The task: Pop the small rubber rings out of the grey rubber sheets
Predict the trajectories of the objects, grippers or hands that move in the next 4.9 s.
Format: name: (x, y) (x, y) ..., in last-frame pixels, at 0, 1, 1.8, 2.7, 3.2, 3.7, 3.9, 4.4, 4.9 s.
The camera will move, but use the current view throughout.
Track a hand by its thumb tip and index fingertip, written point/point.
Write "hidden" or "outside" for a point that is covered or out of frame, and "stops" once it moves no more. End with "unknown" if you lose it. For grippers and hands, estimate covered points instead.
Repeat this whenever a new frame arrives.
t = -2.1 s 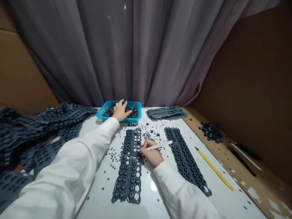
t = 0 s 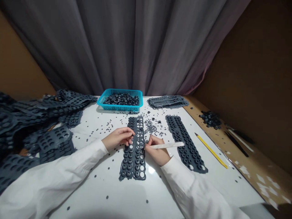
white stick tool: (166, 145) (165, 149) (166, 153) (170, 156) (169, 162) stops
left hand: (132, 133)/(133, 133) (139, 151)/(139, 154) (136, 156)/(139, 155) (129, 145)/(132, 142) (137, 157)/(143, 159) (136, 164)/(140, 165) (139, 161)/(139, 166) (130, 147)/(132, 146) (139, 170)/(140, 168)
right hand: (146, 145)/(150, 148) (145, 149)/(149, 152) (145, 152)/(150, 155) (147, 156)/(152, 158) (146, 160)/(151, 163) (146, 161)/(150, 164) (146, 160)/(151, 164) (147, 163)/(153, 166) (146, 164)/(152, 167)

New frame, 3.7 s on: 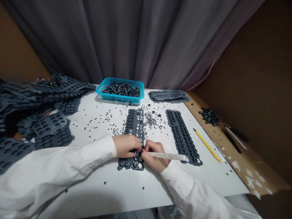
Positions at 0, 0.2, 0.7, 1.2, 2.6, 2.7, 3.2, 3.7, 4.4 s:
white stick tool: (167, 156) (166, 155) (168, 155) (166, 155) (166, 154) (166, 154) (165, 156) (164, 156) (172, 152)
handful of small rubber rings: hidden hidden (125, 141) hidden (122, 151) (125, 153) hidden hidden (123, 141)
left hand: (134, 154)/(138, 155) (137, 152)/(137, 156) (129, 138)/(131, 136) (137, 160)/(138, 158) (132, 140)/(128, 148) (134, 144)/(133, 149) (136, 168)/(136, 166) (136, 154)/(136, 156) (127, 133)/(128, 139)
right hand: (144, 151)/(148, 154) (144, 151)/(149, 154) (146, 153)/(151, 157) (144, 154)/(150, 158) (144, 159)/(150, 161) (144, 159)/(149, 161) (144, 160)/(150, 162) (144, 159)/(149, 161) (146, 153)/(153, 155)

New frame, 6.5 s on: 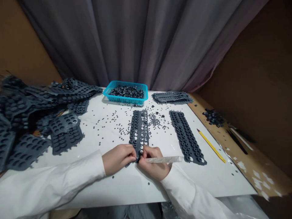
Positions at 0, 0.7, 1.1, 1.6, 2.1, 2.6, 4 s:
white stick tool: (163, 160) (163, 162) (165, 158) (164, 159) (163, 158) (167, 157) (220, 111)
left hand: (136, 157)/(135, 161) (133, 154)/(135, 156) (133, 158)/(137, 157) (136, 155)/(135, 158) (132, 141)/(131, 142) (130, 141)/(130, 142) (129, 145)/(129, 146)
right hand: (143, 158)/(147, 160) (142, 157)/(147, 161) (142, 153)/(146, 157) (142, 154)/(146, 157) (143, 154)/(146, 157) (143, 148)/(148, 153) (219, 111)/(226, 110)

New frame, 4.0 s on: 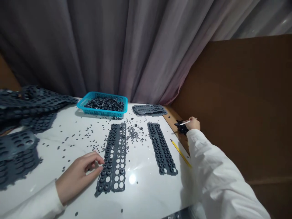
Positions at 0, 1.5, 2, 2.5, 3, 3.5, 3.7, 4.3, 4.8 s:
white stick tool: (186, 122) (139, 172) (140, 168) (136, 158) (137, 160) (137, 157) (138, 167) stops
left hand: (103, 165)/(103, 166) (113, 169)/(111, 172) (100, 150)/(100, 151) (108, 168)/(111, 166) (110, 168)/(113, 166) (108, 167)/(111, 161) (109, 166)/(112, 163) (111, 164)/(110, 165) (112, 163)/(110, 164)
right hand: (185, 122)/(190, 121) (122, 167)/(119, 176) (124, 163)/(121, 171) (123, 158)/(119, 165) (122, 159)/(119, 166) (120, 159)/(119, 155) (115, 167)/(116, 167) stops

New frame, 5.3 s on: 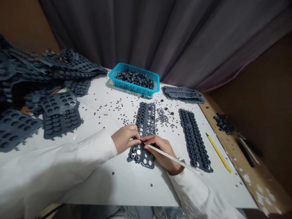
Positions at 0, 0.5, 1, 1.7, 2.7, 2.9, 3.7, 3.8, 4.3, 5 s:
white stick tool: (172, 158) (169, 163) (180, 150) (173, 153) (174, 146) (171, 145) (171, 147) (170, 148) (177, 146) (173, 128)
handful of small rubber rings: hidden hidden hidden hidden (129, 128) (131, 130) (130, 125) (130, 124) (129, 122) (132, 127)
left hand: (141, 141)/(139, 141) (141, 141)/(140, 141) (139, 144)/(141, 141) (142, 143)/(143, 144) (132, 125)/(133, 126) (138, 124)/(134, 127) (143, 138)/(140, 141) (143, 137)/(142, 140) (132, 120)/(132, 120) (135, 120)/(139, 125)
right hand: (147, 147)/(145, 148) (148, 144)/(144, 146) (152, 142)/(155, 144) (148, 144)/(152, 148) (151, 140)/(153, 141) (150, 140)/(151, 141) (150, 141)/(153, 144) (150, 141)/(152, 144) (153, 137)/(154, 138) (153, 123)/(154, 123)

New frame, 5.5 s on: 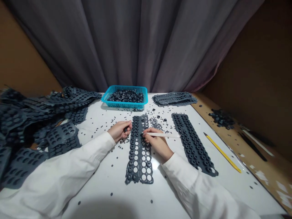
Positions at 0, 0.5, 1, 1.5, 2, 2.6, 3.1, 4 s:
white stick tool: (162, 135) (160, 135) (161, 137) (159, 129) stops
handful of small rubber rings: (126, 129) (126, 126) (126, 124) (126, 121) hidden hidden hidden hidden
left hand: (132, 122)/(131, 127) (137, 136)/(139, 135) (138, 133)/(138, 135) (129, 117)/(130, 120) (138, 132)/(138, 130) (138, 133)/(138, 134) (134, 113)/(134, 115) (134, 80)/(134, 81)

